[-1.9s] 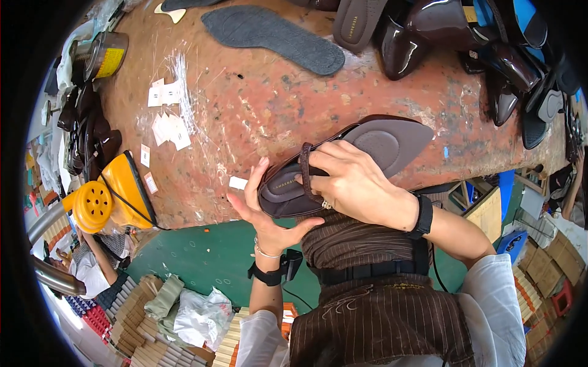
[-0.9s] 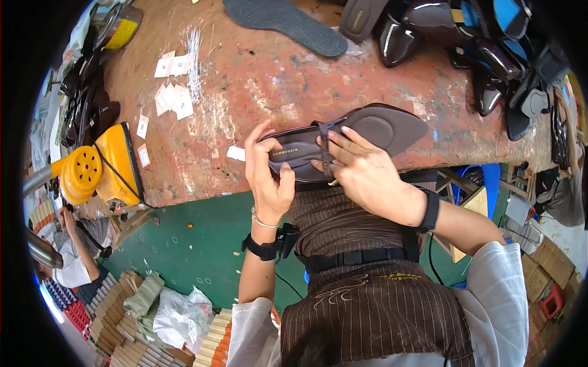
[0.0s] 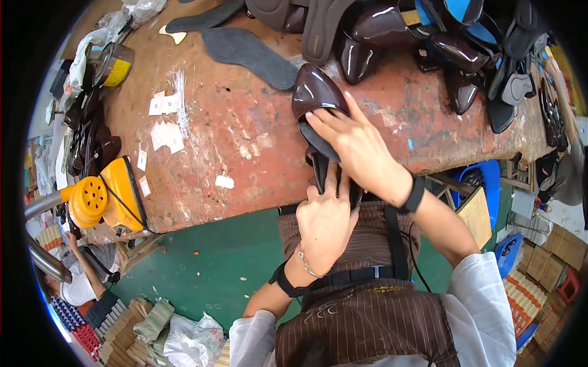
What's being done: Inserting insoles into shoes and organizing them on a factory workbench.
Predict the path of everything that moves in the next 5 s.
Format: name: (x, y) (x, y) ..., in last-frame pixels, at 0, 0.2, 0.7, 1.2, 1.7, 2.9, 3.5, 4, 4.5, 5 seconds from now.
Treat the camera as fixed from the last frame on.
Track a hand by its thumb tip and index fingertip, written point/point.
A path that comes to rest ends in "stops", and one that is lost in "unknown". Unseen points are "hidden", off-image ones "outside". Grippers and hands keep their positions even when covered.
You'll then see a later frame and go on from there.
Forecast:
burgundy patent strap shoe: (323, 128) (326, 126) (327, 123) (327, 118) (315, 133) (172, 185) stops
brown cushioned insole: (323, 145) (322, 135) (331, 128) hidden hidden hidden (173, 200) stops
burgundy patent strap shoe: hidden hidden hidden hidden hidden (464, 24) (323, 159) (316, 159) (320, 163) (325, 162)
brown cushioned insole: hidden hidden hidden hidden hidden (531, 154) (389, 151) (342, 153) (343, 156) (340, 160)
left hand: (352, 210)/(341, 179) (356, 210)/(344, 179) (354, 216)/(345, 184) (356, 221)/(345, 188) (341, 218)/(337, 193) (454, 99)/(453, 79) (309, 208)/(235, 159) (314, 216)/(234, 167) (313, 215)/(237, 167) (310, 220)/(243, 161)
right hand: (334, 149)/(317, 121) (331, 142)/(320, 113) (337, 164)/(321, 131) (324, 127)/(324, 119) (318, 149)/(304, 140) (550, 148)/(533, 123) (369, 177)/(357, 163) (326, 178)/(313, 165) (334, 181)/(329, 173) (320, 187)/(305, 176)

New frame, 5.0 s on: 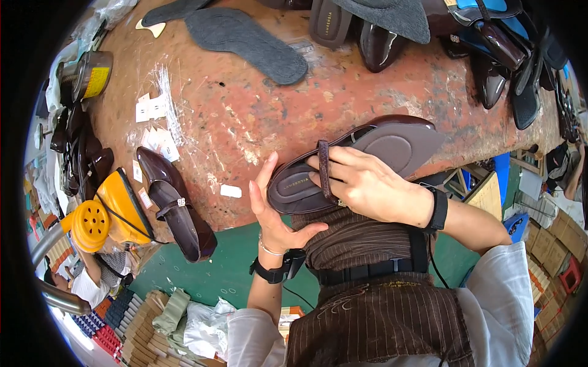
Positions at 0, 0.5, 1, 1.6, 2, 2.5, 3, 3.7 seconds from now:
burgundy patent strap shoe: (345, 165) (340, 183) (392, 161) (391, 134) (389, 128) (388, 118) (349, 250) hidden
brown cushioned insole: (360, 161) (360, 155) (377, 143) (370, 137) (370, 134) hidden hidden hidden
left hand: (329, 231)/(248, 174) (291, 193)/(286, 178) (383, 220)/(383, 194) (386, 219)/(386, 186) (389, 214)/(384, 193) (388, 216)/(390, 187) (315, 306)/(311, 278) (207, 228)/(182, 219)
right hand: (338, 192)/(321, 179) (348, 196)/(333, 178) (382, 128)/(381, 89) (394, 146)/(392, 110) (385, 140)/(391, 102) (375, 125)/(378, 109) (415, 242)/(380, 213) unknown

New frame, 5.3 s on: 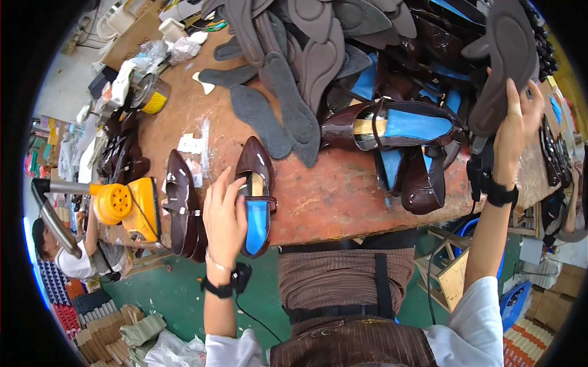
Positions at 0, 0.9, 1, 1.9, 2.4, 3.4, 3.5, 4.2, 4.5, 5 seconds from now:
burgundy patent strap shoe: (254, 195) (256, 193) (256, 193) (290, 222) (288, 220) (286, 226) (285, 222) (297, 193) (298, 190) (297, 188)
brown cushioned insole: (503, 64) (412, 202) (418, 200) (353, 223) (315, 232) (317, 222) (316, 215) (304, 208) (303, 206) (305, 188)
left hand: (245, 199)/(247, 186) (287, 231)/(262, 214) (283, 232)/(260, 219) (277, 254)/(229, 214) (280, 259)/(204, 224) (253, 235)/(249, 228) (259, 237)/(250, 226) (318, 259)/(311, 241) stops
right hand: (509, 81)/(520, 73) (410, 207)/(407, 185) (417, 203)/(414, 179) (348, 244)/(334, 220) (291, 242)/(285, 235) (293, 245)/(281, 232) (296, 240)/(284, 229) (299, 203)/(290, 180) (302, 200)/(296, 178) (303, 206)/(298, 178)

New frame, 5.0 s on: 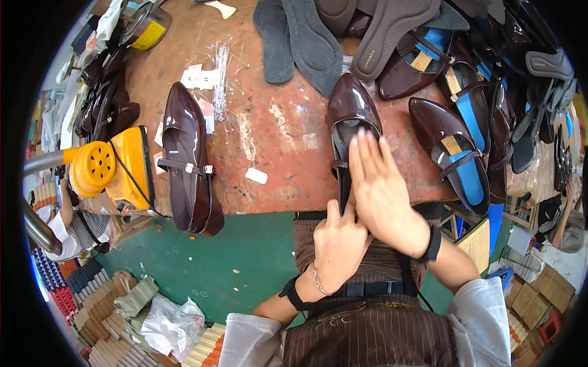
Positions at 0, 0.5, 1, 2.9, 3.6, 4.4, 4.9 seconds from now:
burgundy patent strap shoe: (354, 142) (353, 144) (140, 129) (169, 154) stops
brown cushioned insole: (349, 142) hidden hidden (161, 165) stops
burgundy patent strap shoe: (452, 151) (452, 151) (452, 151) (381, 177) (380, 166) (365, 170) (363, 177)
brown cushioned insole: hidden hidden hidden hidden (380, 177) (366, 183) (373, 175)
left hand: (366, 230)/(360, 209) (369, 226)/(365, 198) (170, 218)/(157, 215) (327, 239)/(331, 231) (345, 215)/(273, 167) (346, 225)/(272, 170) (316, 191)/(309, 180)
right hand: (357, 165)/(356, 130) (341, 132)/(344, 131) (478, 193)/(499, 175) unknown

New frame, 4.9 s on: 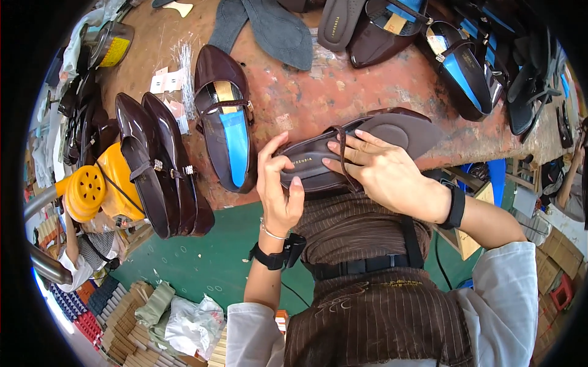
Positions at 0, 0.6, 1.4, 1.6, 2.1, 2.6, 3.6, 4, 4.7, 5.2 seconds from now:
burgundy patent strap shoe: (347, 153) (372, 126) (379, 121) (371, 122) (379, 123) (368, 117) (132, 163) stops
brown cushioned insole: (363, 149) (377, 152) (371, 129) (361, 135) (371, 127) hidden (126, 177) stops
brown cushioned insole: hidden hidden hidden hidden hidden hidden hidden (562, 90) (533, 119) (498, 126)
burgundy patent strap shoe: (458, 69) (458, 69) (458, 69) (458, 69) (458, 69) (458, 69) (458, 69) (458, 69) (404, 51) (410, 58)
left hand: (299, 174)/(290, 164) (375, 210)/(374, 181) (380, 210)/(378, 179) (378, 210)/(377, 180) (379, 211)/(379, 179) (376, 206)/(376, 178) (181, 192)/(139, 215) (340, 159)/(319, 144) (372, 97)/(374, 72) (526, 71)/(505, 33)
right hand: (349, 176)/(328, 160) (387, 150)/(387, 120) (380, 148)/(382, 113) (375, 129)/(377, 94) (379, 150)/(382, 111) (352, 117)/(356, 116) unknown

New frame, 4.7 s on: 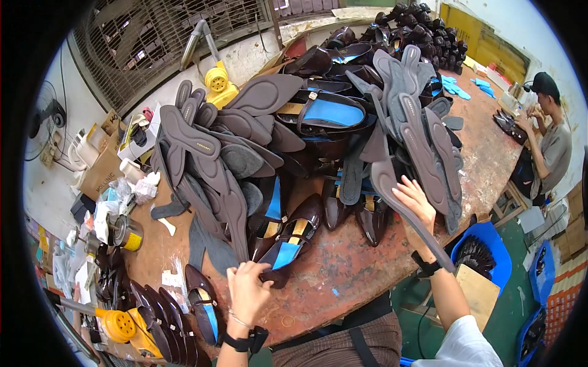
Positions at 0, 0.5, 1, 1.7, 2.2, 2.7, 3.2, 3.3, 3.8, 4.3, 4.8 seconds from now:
burgundy patent strap shoe: hidden hidden hidden (295, 168) (296, 313) (291, 321) (295, 321) (295, 322) (292, 317) (324, 295) (320, 297)
brown cushioned insole: (411, 216) (380, 251) (450, 236) (422, 269) (366, 296) (307, 315) (308, 316) (311, 315) (302, 311) (328, 320) (318, 309)
left hand: (276, 284)/(270, 270) (381, 183)/(354, 165) (373, 168)/(340, 139) (329, 180)/(299, 177) (271, 344)/(264, 339) (292, 351)/(232, 326) (286, 352)/(247, 323) (281, 346)/(260, 321) (285, 337)/(268, 327) (338, 350)/(332, 330) (339, 345)/(331, 325)
right hand: (397, 207)/(395, 189) (378, 246)/(382, 226) (447, 239)/(451, 217) (449, 241)/(429, 230) (366, 311)/(353, 297) (296, 335)/(288, 332) (288, 340)/(270, 334) (287, 342)/(270, 336) (315, 317)/(304, 306) (333, 324)/(324, 312) (324, 300)/(321, 278)

